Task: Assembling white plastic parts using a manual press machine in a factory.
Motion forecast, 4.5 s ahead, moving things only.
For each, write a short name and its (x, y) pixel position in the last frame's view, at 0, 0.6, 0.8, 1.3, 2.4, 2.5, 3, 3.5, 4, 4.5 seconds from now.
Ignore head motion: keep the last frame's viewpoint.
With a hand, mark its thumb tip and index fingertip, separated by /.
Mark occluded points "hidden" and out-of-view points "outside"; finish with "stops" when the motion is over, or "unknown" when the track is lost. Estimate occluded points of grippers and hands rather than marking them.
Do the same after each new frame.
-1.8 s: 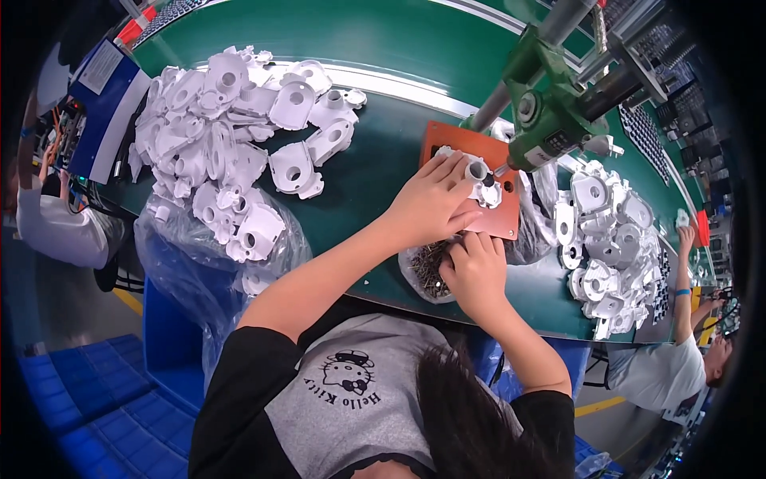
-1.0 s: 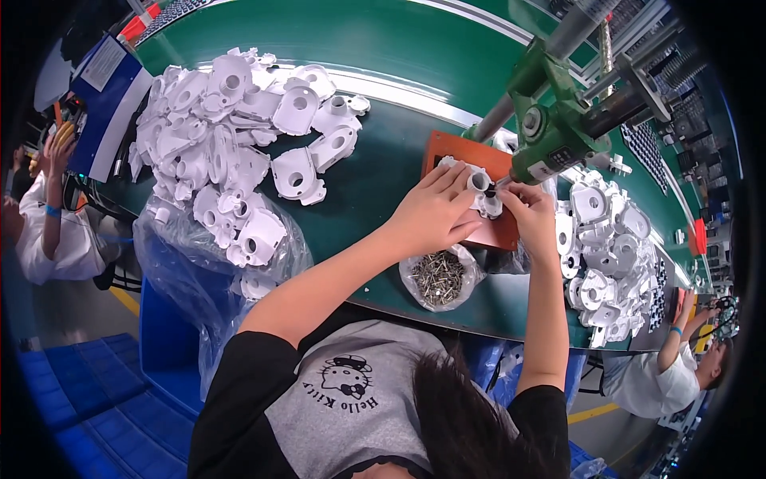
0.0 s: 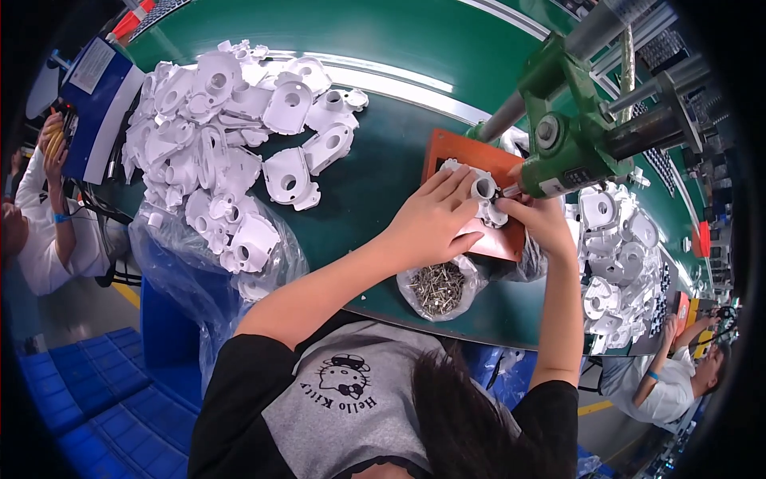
white plastic housing assembly: (480, 194) (512, 219) (534, 238) (544, 268) (519, 33) stops
press lever with red knob: (627, 69) (662, 59) (641, 247) (664, 144) (609, 34) (609, 34) (609, 34) hidden hidden hidden
white plastic housing with tube: (333, 109) (333, 109) (333, 109) (333, 109) (342, 102) (343, 101) (409, 90) (526, 281) (509, 274) (536, 262)
white plastic cover plate: hidden hidden hidden hidden (571, 234) (575, 232) (591, 263) (519, 261) (506, 259) (521, 248)
left hand: (475, 234)/(464, 207) (476, 237)/(467, 216) (468, 236)/(461, 216) (461, 196)/(474, 161) (384, 72)/(370, 55) (353, 93)/(347, 75) (389, 85)/(389, 72) (497, 241)/(503, 229) (474, 241)/(483, 227) (489, 268)/(484, 227)

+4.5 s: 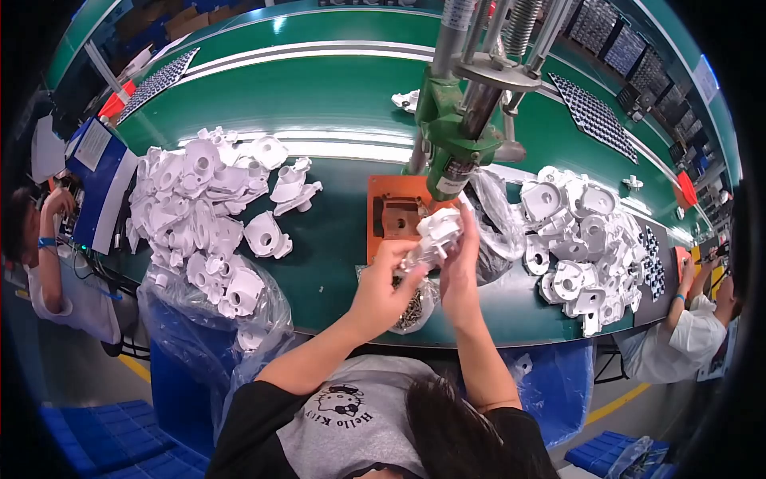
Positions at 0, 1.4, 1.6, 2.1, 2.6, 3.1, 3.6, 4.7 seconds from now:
white plastic housing with tube: (432, 239) (414, 216) stops
left hand: (421, 267)/(410, 237) (399, 237)/(404, 226) (406, 248)/(406, 232) (417, 270)/(410, 233) (414, 240)/(409, 231) stops
right hand: (463, 258)/(463, 204) (477, 204)/(478, 198) (461, 207)/(465, 197) (432, 228)/(433, 217) (423, 288)/(419, 276) (390, 311)/(387, 300) (389, 307)/(389, 298) (501, 249)/(499, 241)

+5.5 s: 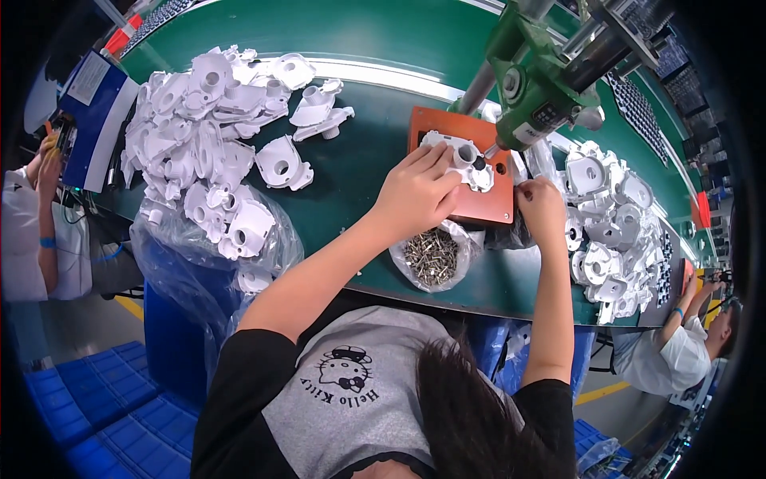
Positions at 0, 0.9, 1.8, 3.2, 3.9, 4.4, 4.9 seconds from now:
right hand: (521, 190)/(524, 188) (522, 173)/(526, 173) (525, 145)/(522, 141) (466, 247)/(467, 243) (494, 159)/(493, 151) (489, 160)/(494, 158) (489, 161)/(505, 163)

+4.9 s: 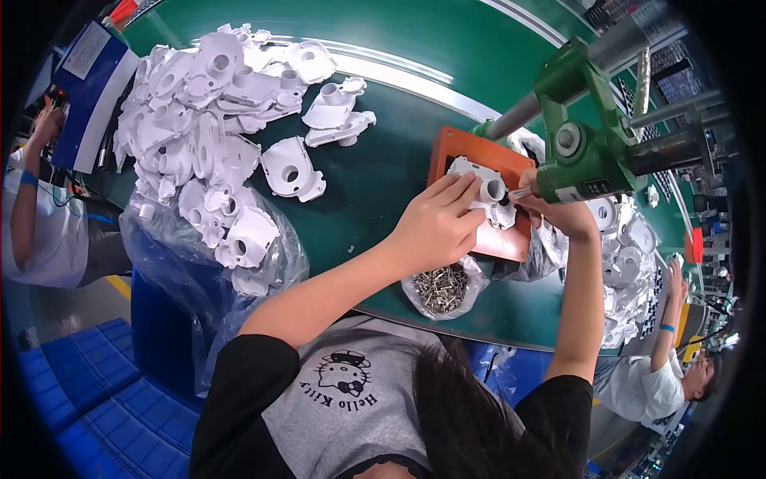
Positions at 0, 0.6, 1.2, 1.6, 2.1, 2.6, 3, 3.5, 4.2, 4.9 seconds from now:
press lever with red knob: (643, 81) (652, 89) (623, 305) (711, 231) (650, 88) stops
white plastic housing with tube: (487, 193) (500, 202) (511, 216) (518, 217) (498, 161) (542, 72) (542, 72) (542, 72) (542, 72) hidden
white plastic housing with tube: (341, 129) (341, 129) (341, 129) (341, 129) (348, 122) (355, 116) (355, 127) (438, 239) (478, 289) (484, 274)
white plastic cover plate: hidden hidden hidden hidden hidden (604, 194) (605, 194) (526, 264) (479, 268) (471, 278)
left hand: (470, 227)/(471, 214) (465, 220)/(469, 209) (465, 214)/(473, 207) (467, 204)/(473, 169) (424, 121)/(421, 113) (370, 136)/(375, 94) (347, 135)/(345, 115) (412, 240)/(423, 185) (452, 251)/(476, 228) (438, 282)/(457, 274)
right hand: (510, 193)/(526, 199) (651, 22)/(618, 7) (568, 401)/(564, 391) unknown

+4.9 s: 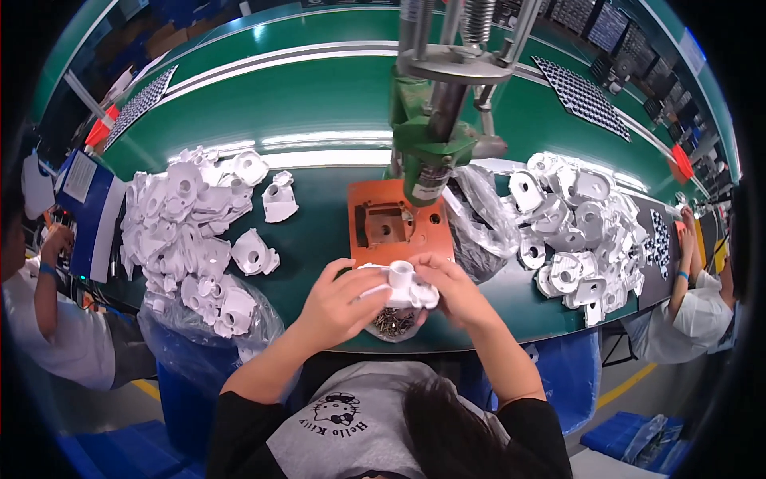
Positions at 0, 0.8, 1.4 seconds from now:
white plastic housing with tube: (397, 285) (397, 220) (392, 223)
left hand: (375, 306)/(383, 294) (384, 242)/(385, 230) (388, 243)/(384, 238)
right hand: (418, 270)/(405, 264) (442, 155)/(441, 145) (462, 178)/(457, 172)

